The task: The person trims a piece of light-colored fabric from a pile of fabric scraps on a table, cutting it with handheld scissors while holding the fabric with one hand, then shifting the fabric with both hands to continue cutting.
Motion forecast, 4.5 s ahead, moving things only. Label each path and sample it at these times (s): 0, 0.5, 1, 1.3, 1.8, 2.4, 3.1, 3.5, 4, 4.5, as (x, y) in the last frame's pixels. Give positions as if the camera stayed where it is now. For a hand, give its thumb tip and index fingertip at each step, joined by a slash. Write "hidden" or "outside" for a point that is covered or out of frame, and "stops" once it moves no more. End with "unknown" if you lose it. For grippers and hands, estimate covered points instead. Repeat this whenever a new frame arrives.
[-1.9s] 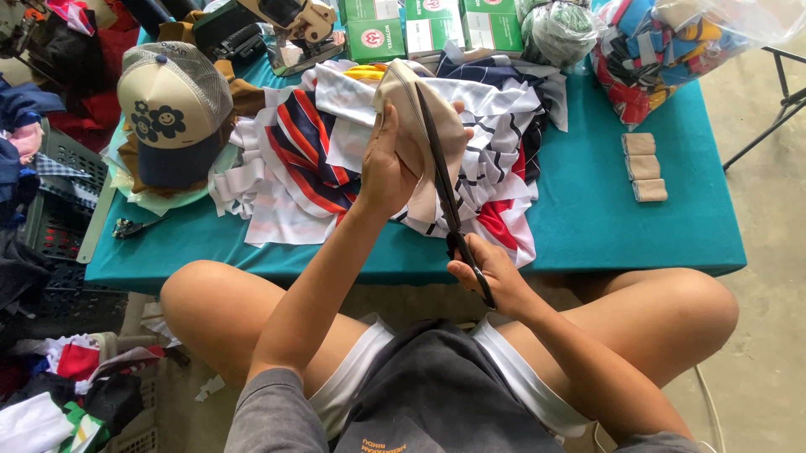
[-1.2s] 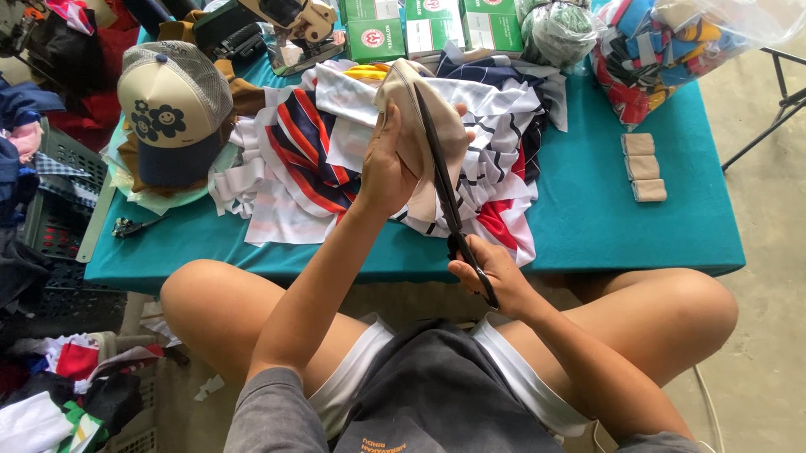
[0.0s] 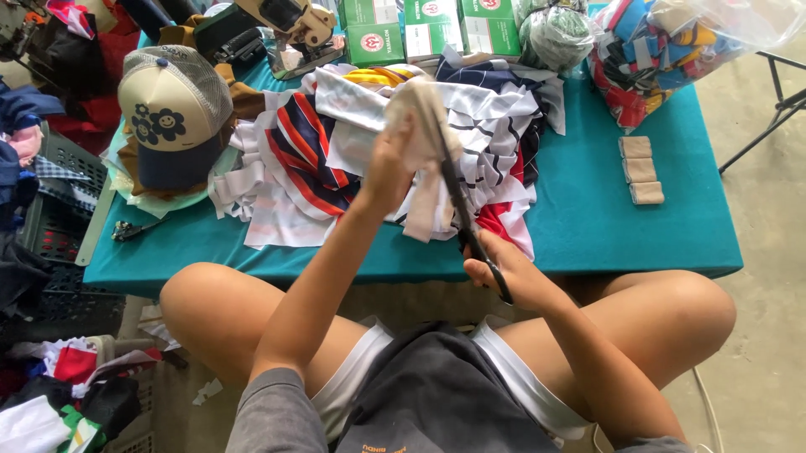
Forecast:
beige fabric piece: (423, 141) (411, 137) (405, 126) (404, 130) (417, 132) (427, 131) (431, 138) (421, 135) (416, 138) (414, 137)
left hand: (411, 114)/(427, 107) (392, 99)/(417, 91) (431, 116)/(439, 93) (451, 137)/(448, 113) (432, 120)/(441, 100) (445, 170)/(450, 121) (451, 167)/(452, 134) (406, 109)/(409, 94) (408, 105)/(408, 93) (400, 101)/(406, 98)
right hand: (461, 263)/(465, 262) (456, 267)/(456, 267) (454, 279)/(450, 267) (456, 278)/(448, 267) (461, 283)/(449, 265) (471, 287)/(450, 269) (482, 293)/(452, 271) (470, 287)/(453, 268) (457, 282)/(451, 265) (454, 280)/(449, 267)

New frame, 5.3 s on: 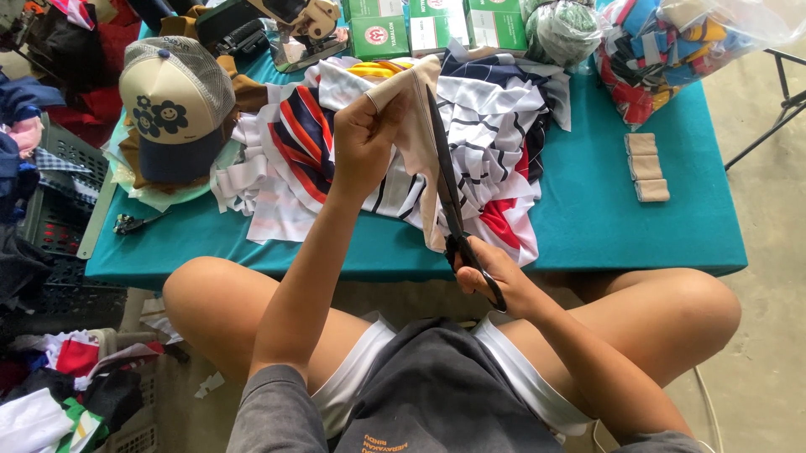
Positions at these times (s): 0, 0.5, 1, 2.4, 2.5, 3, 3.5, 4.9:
beige fabric piece: (417, 133) (416, 134) (425, 137) (426, 136) (425, 137) (431, 134) (430, 134) (432, 145)
left hand: (402, 98)/(407, 93) (405, 105)/(403, 82) (421, 106)/(422, 123) (432, 136)/(434, 132) (433, 135)/(435, 131) (441, 145)/(442, 130) (440, 147)/(442, 128) (424, 123)/(438, 121)
right hand: (453, 271)/(455, 273) (459, 271)/(462, 277) (463, 279)/(454, 266) (459, 270)/(460, 274) (457, 272)/(458, 275) (470, 283)/(458, 270) (462, 273)/(458, 274) (468, 272)/(463, 265)

